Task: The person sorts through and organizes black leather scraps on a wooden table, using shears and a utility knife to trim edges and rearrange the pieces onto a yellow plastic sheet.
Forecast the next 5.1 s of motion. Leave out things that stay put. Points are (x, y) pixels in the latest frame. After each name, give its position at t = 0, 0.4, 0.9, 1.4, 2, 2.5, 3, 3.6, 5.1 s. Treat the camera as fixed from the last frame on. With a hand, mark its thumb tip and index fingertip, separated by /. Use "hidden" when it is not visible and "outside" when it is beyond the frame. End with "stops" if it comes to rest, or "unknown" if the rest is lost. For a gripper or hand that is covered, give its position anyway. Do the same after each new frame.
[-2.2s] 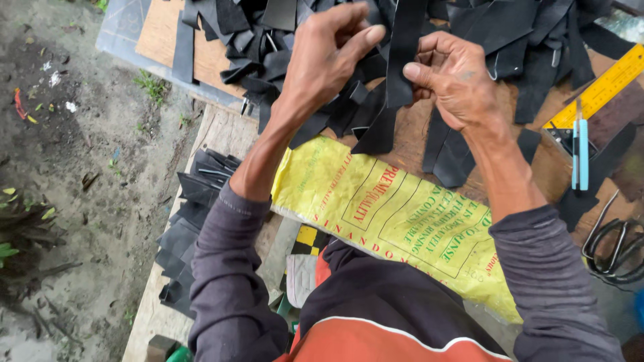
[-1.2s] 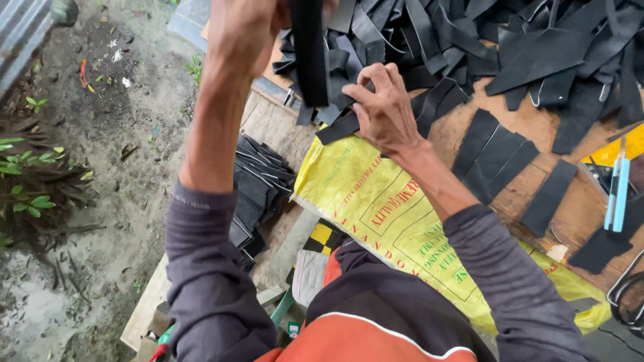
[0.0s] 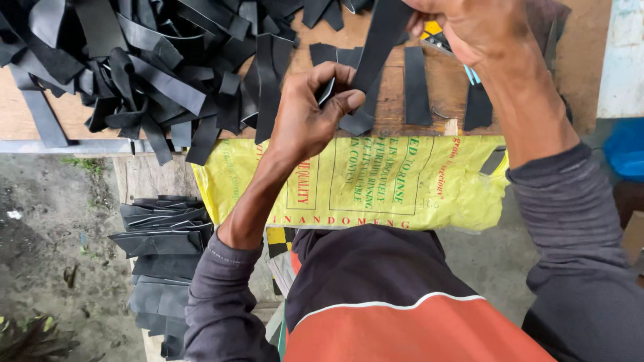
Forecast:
long tapered black leather strip: (378, 45) (412, 53) (396, 77) (406, 75) (408, 105) (400, 92) (399, 93) (411, 83) (411, 83)
wide pointed black leather piece: (360, 106) (360, 106) (360, 106) (360, 106) (360, 106) (360, 106) (360, 106) (360, 106) (383, 75)
small folded black leather strip: (325, 92) (349, 88) (353, 112) (389, 113) (397, 21) hidden hidden (344, 69) hidden
left hand: (358, 93)/(353, 83) (379, 96)/(374, 91) (376, 116)/(368, 107) (402, 110)/(396, 110) (393, 49)/(404, 46) (396, 50)/(396, 36) (399, 50)/(403, 29) (362, 77)/(357, 63) (375, 47)/(364, 29)
right hand: outside (436, 31)/(445, 16) (415, 108)/(418, 80) (418, 109)/(422, 82) (419, 107)/(424, 83) (415, 105)/(423, 85) (409, 108)/(418, 86) (402, 112)/(411, 80) (391, 109)/(397, 75)

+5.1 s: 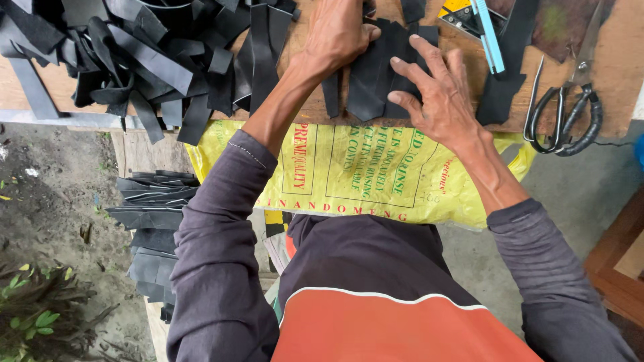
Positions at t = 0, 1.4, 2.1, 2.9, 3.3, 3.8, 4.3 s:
thin black leather strip: hidden hidden hidden hidden (392, 55) (405, 69) (401, 77)
left hand: (375, 31)/(364, 10) (356, 23)/(357, 1) (289, 9)/outside outside (390, 72)/(383, 63) (412, 37)/(401, 35) (396, 31)/(386, 35)
right hand: (389, 102)/(397, 64) (381, 116)/(402, 57) (405, 86)/(419, 47) (331, 106)/(326, 85) (401, 111)/(386, 108) (395, 131)/(387, 120) (401, 137)/(405, 147)

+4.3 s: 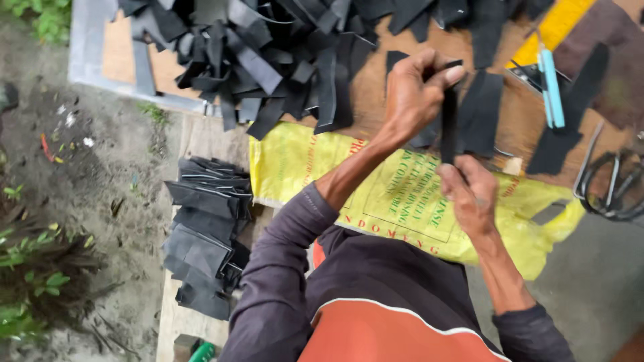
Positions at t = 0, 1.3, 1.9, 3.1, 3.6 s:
thin black leather strip: (450, 116) (415, 116) hidden hidden hidden
tapered black leather scrap: hidden hidden (248, 52) (445, 99) (451, 105)
short narrow black leather strip: hidden hidden hidden (503, 131) (486, 129)
left hand: (453, 76)/(442, 78) (338, 132)/(352, 119) (244, 48)/(236, 51) (450, 78)/(452, 68) (453, 85)/(446, 71)
right hand: (439, 168)/(440, 179) (460, 71)/(463, 75) (430, 143)/(448, 109) (478, 127)/(491, 112) (453, 143)/(480, 98)

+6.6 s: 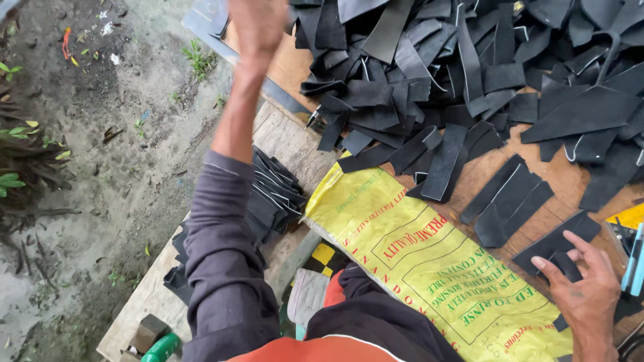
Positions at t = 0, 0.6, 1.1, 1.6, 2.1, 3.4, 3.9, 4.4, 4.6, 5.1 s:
triangular black leather scrap: hidden hidden (563, 241) (559, 258) (565, 250) hidden (557, 236) (325, 57) outside (234, 5)
short narrow black leather strip: (565, 266) (571, 272) (512, 325) (554, 311) (571, 286) hidden (542, 266) (540, 263) (540, 266) (545, 268)
left hand: outside (375, 12)/(369, 0) (568, 220)/(559, 204) (553, 236)/(566, 224) (565, 225)/(575, 218) (543, 191)/(547, 182) (557, 210)/(570, 196) unknown
right hand: (536, 263)/(565, 241) (540, 268)/(572, 243) (536, 274)/(514, 258) (540, 293)/(533, 288) (550, 273)/(570, 273) (542, 272)/(583, 253) (511, 258)/(556, 247) stops

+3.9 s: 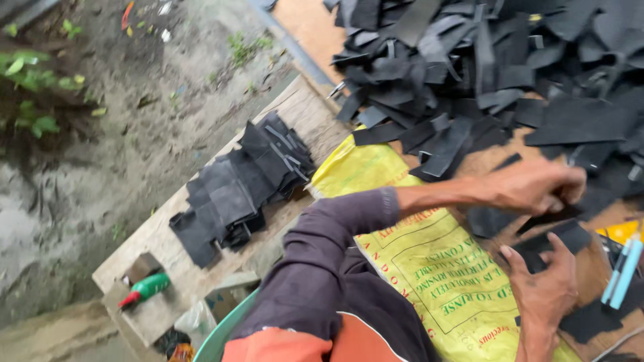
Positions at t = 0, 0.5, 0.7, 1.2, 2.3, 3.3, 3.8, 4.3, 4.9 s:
wide pointed black leather piece: (490, 219) (490, 219) (490, 219) (490, 219) (490, 219) (490, 219) (490, 219) (510, 201) (515, 203)
triangular black leather scrap: (548, 217) (357, 23) outside outside hidden hidden hidden hidden hidden
broad wedge of black leather: hidden hidden hidden outside hidden (566, 223) (584, 215) stops
right hand: (504, 250)/(551, 245) (505, 253)/(549, 247) (503, 254)/(547, 247) (505, 254)/(551, 243) (515, 238)/(565, 227) (519, 241)/(562, 227) (519, 235)/(554, 220) (520, 235)/(552, 220) (519, 232)/(547, 218)

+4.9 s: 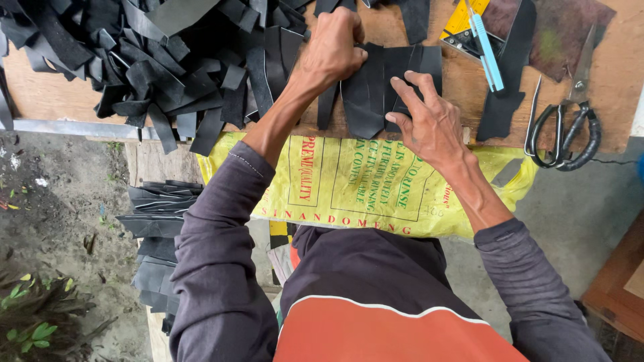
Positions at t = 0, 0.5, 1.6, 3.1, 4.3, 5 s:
wide pointed black leather piece: (364, 90) (370, 88) (371, 87) (365, 89) (363, 91) (344, 80)
left hand: (361, 51)/(355, 38) (360, 40)/(358, 16) (359, 96)/(366, 56) (353, 98)/(358, 58) (350, 84)/(332, 62) (350, 118)/(343, 90)
right hand: (386, 116)/(395, 82) (379, 123)/(400, 82) (393, 117)/(391, 84) (426, 121)/(440, 82) (389, 112)/(395, 78) (389, 118)/(396, 85)

